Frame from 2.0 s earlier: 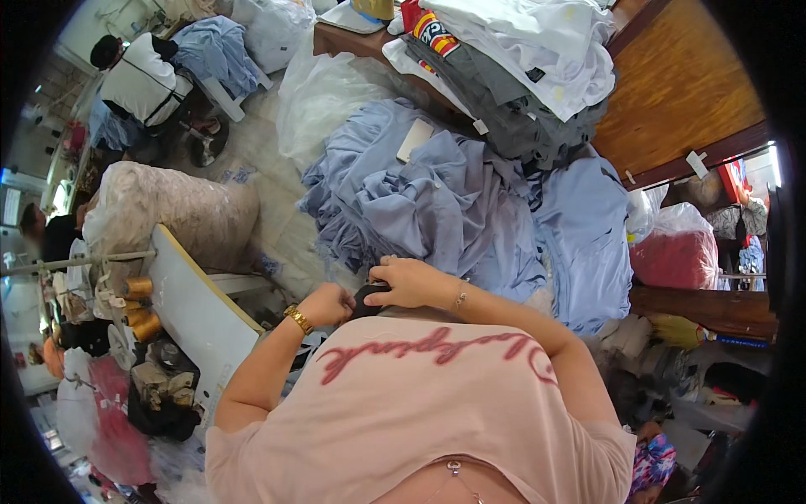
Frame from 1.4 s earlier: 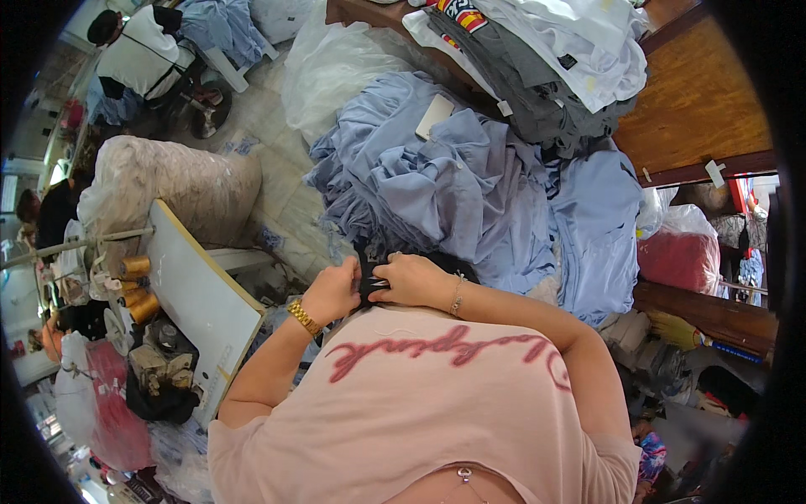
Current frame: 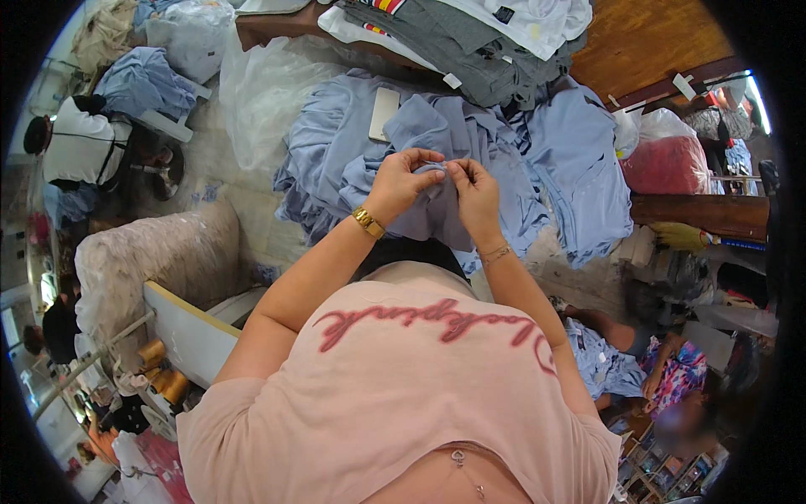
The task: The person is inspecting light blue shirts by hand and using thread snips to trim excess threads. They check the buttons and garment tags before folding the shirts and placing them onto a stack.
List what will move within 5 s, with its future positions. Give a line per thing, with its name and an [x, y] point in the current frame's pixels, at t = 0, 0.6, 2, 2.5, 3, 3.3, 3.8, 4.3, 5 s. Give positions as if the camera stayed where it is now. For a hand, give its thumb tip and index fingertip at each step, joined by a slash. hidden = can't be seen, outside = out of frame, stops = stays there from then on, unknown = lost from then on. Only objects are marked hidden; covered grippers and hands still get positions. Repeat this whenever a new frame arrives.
metal thread snips: hidden hidden [482, 175] [482, 179] [483, 183] [484, 185] [494, 210] [493, 213] [484, 204]
left hand: [443, 176]/[442, 160] [450, 170]/[440, 158] [461, 186]/[455, 172] [462, 189]/[451, 171] [462, 191]/[455, 179] [459, 188]/[456, 179] [453, 188]/[456, 177] [456, 187]/[459, 177] [445, 178]/[452, 173]
right hand: [453, 165]/[450, 168] [459, 169]/[462, 168] [470, 181]/[472, 178] [465, 179]/[472, 179] [468, 181]/[472, 179] [467, 178]/[471, 177] [491, 181]/[469, 200] [479, 187]/[468, 207] [469, 181]/[461, 201]

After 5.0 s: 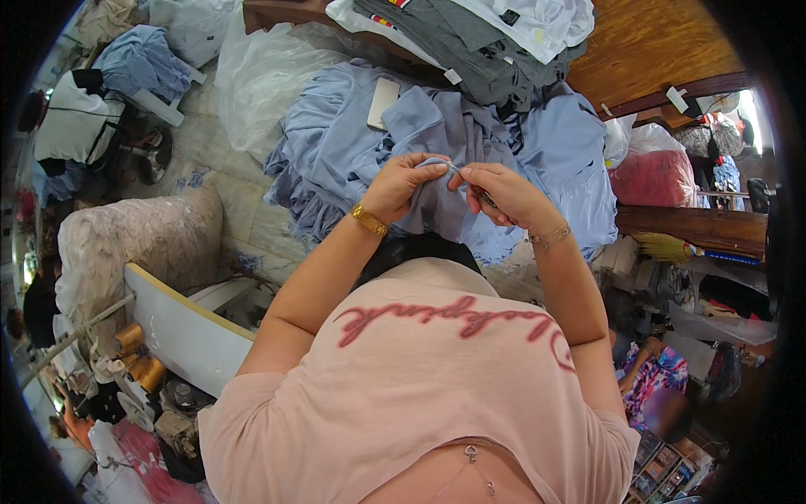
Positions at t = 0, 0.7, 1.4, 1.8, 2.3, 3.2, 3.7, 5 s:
metal thread snips: [480, 194] [483, 166] [492, 171] [490, 170] [493, 199] [492, 198] [485, 197] [485, 202]
left hand: [442, 168]/[448, 163] [455, 175]/[446, 170] [459, 176]/[456, 167] [456, 174]/[456, 171] [454, 171]/[455, 170] [453, 170]/[457, 171] [452, 176]/[453, 175] [455, 184]/[454, 179]
right hand: [466, 171]/[457, 191] [463, 164]/[464, 161] [469, 165]/[468, 170] [466, 166]/[465, 170] [488, 172]/[468, 184] [478, 172]/[464, 188] [475, 176]/[463, 192] [476, 187]/[472, 202]

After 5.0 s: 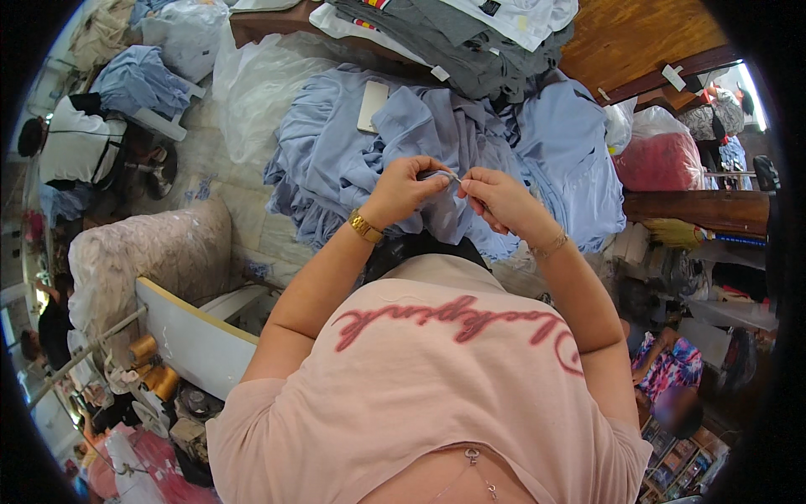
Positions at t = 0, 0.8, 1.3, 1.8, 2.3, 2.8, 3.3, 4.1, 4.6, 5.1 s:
metal thread snips: [479, 199] [478, 203] [477, 205] [479, 206] [480, 173] [496, 167] [494, 173] [492, 178] [488, 199] [488, 198]
left hand: [446, 182]/[447, 177] [448, 182]/[450, 179] [447, 189]/[448, 183] [446, 182]/[451, 180] [454, 180]/[447, 170] [456, 171]/[450, 162] [459, 172]/[450, 162] stops
right hand: [468, 184]/[465, 200] [470, 184]/[460, 199] [467, 189]/[463, 204] [468, 192]/[463, 201] [463, 175]/[465, 172] [468, 169]/[471, 169] [471, 161]/[470, 165] [487, 156]/[473, 164] [483, 174]/[464, 188] [481, 170]/[465, 186]

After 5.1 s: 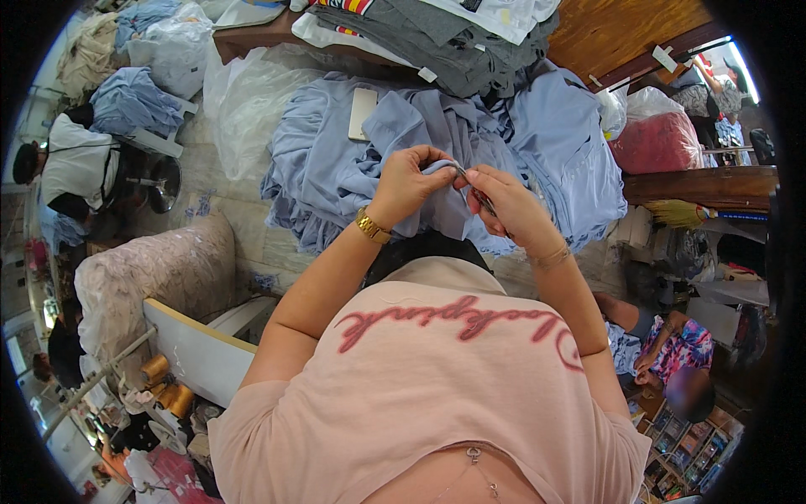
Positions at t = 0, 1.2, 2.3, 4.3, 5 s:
metal thread snips: [484, 199] [477, 192] [475, 187] [479, 168] [482, 201]
right hand: [474, 172]/[459, 188] [474, 177]/[468, 191] [476, 175]/[468, 184] [457, 163]/[456, 173] [473, 181]/[466, 198]

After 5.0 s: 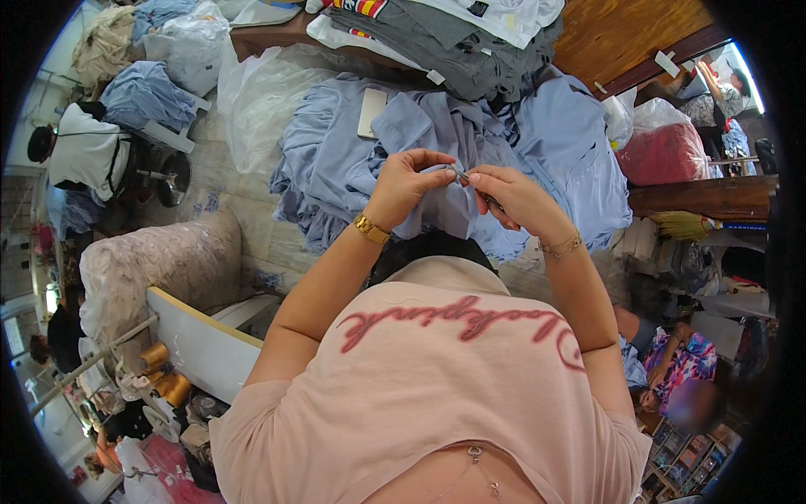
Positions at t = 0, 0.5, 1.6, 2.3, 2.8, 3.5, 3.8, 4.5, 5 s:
metal thread snips: [485, 197] [476, 192] [476, 187] [474, 185] [475, 187] [478, 165] [482, 185] [471, 189] [480, 185]
left hand: [450, 174]/[452, 163] [450, 174]/[452, 162] [452, 176]/[452, 163] [454, 175]/[453, 163] [453, 177]/[452, 161] [447, 183]/[428, 158] [446, 186]/[437, 162] [447, 185]/[449, 170] [449, 184]/[445, 168]
right hand: [476, 176]/[469, 194] [473, 175]/[467, 192] [474, 177]/[466, 192] [474, 175]/[470, 193] [475, 182]/[473, 187] [455, 168]/[453, 173] [472, 158]/[458, 169] [466, 179]/[458, 193] [468, 170]/[463, 182]

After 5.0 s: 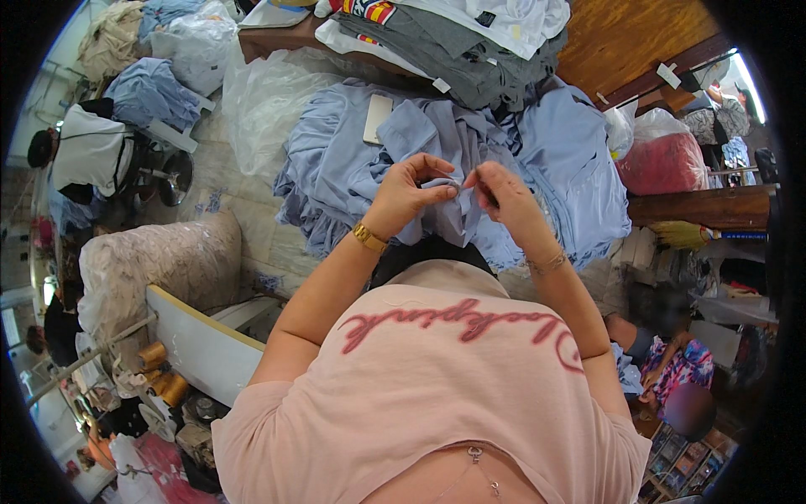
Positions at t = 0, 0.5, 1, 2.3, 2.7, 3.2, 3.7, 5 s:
light blue shirt: [441, 178] [457, 167] [436, 172] [434, 172] [433, 172] stops
metal thread snips: [486, 192] [462, 162] [462, 182] [463, 188] [460, 186] [459, 188] [456, 188] [467, 177]
left hand: [455, 190]/[453, 174] [435, 184]/[431, 182] [441, 180]/[438, 173] [437, 177]/[435, 173] [438, 178]/[438, 172] [439, 185]/[436, 178] [438, 187]/[436, 180] [432, 185]/[427, 176]
right hand: [475, 177]/[470, 189] [449, 173]/[449, 172] [453, 178]/[457, 168] [461, 181]/[449, 190] [459, 180]/[451, 191] [458, 181]/[454, 198] [453, 182]/[456, 202] [444, 169]/[439, 175]

